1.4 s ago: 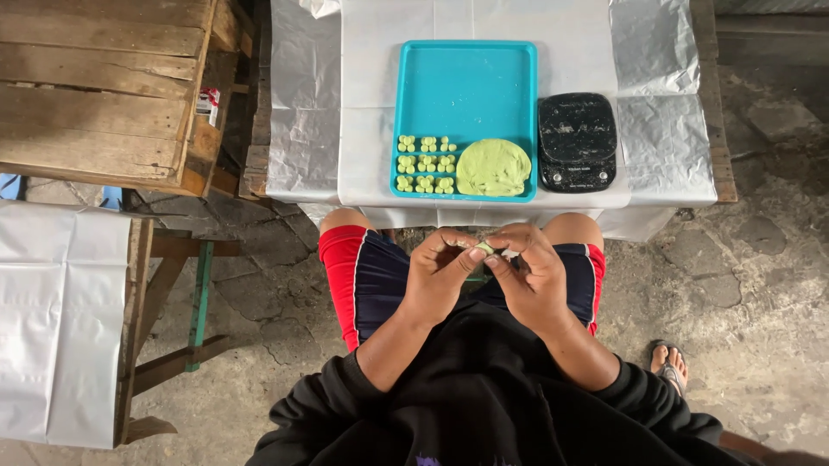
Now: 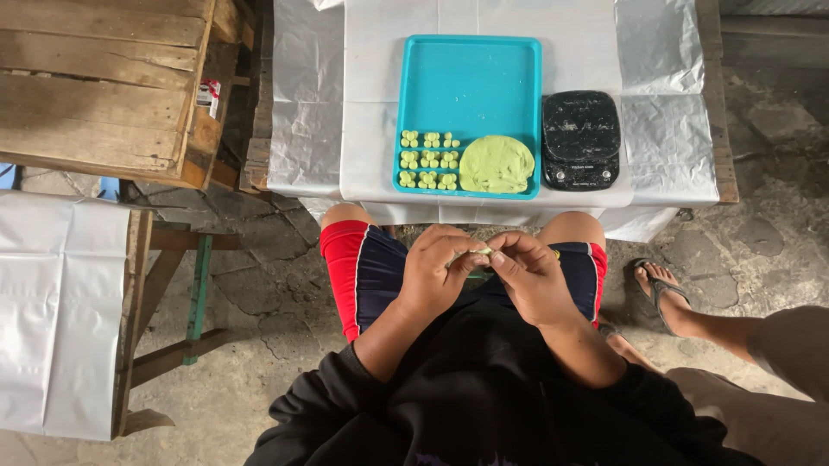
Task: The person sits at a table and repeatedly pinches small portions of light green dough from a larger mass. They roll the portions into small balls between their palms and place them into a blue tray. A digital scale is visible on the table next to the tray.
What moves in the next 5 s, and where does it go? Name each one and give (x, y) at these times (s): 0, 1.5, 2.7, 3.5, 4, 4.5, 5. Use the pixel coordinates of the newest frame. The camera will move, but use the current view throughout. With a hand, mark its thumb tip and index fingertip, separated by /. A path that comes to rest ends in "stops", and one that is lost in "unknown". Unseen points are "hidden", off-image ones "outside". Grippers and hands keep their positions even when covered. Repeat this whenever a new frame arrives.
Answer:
small green dough ball: (483, 251) (450, 234) (450, 234) hidden hidden hidden hidden
small pinch of green dough: hidden hidden hidden (551, 152) (528, 180) (525, 179) (536, 183)
left hand: (484, 253)/(483, 241) (495, 269)/(494, 249) (521, 199)/(519, 197) (524, 190)/(522, 160) (460, 211)/(471, 216) (496, 189)/(497, 176) (484, 189)/(492, 179)
right hand: (489, 253)/(488, 246) (766, 237)/(777, 233) (530, 196)/(528, 191) (557, 160)/(548, 148) (522, 199)/(521, 183) (527, 183)/(527, 179) (536, 188)/(538, 179)

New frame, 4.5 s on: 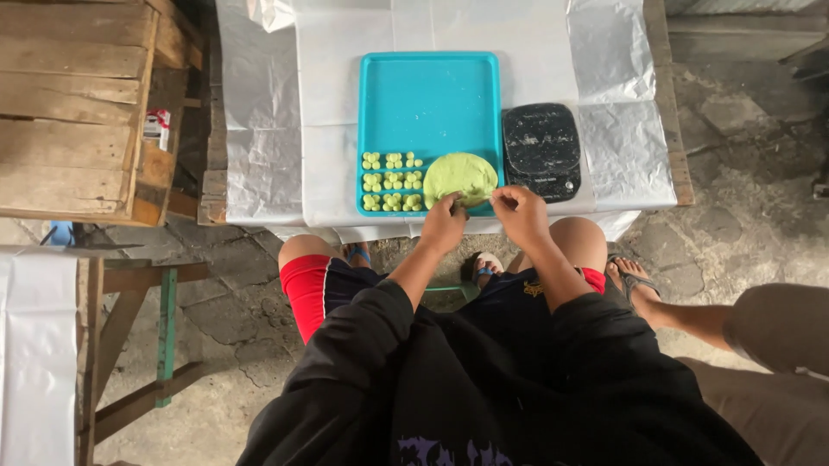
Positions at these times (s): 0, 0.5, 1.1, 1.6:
small pinch of green dough: (491, 195) (501, 201) (457, 248) (451, 263)
left hand: (462, 209)/(463, 194) (451, 207)/(458, 196) (455, 252)/(456, 231) (457, 260)/(462, 261)
right hand: (493, 199)/(492, 195) (502, 206)/(503, 196) (468, 251)/(464, 246) (459, 269)/(455, 257)

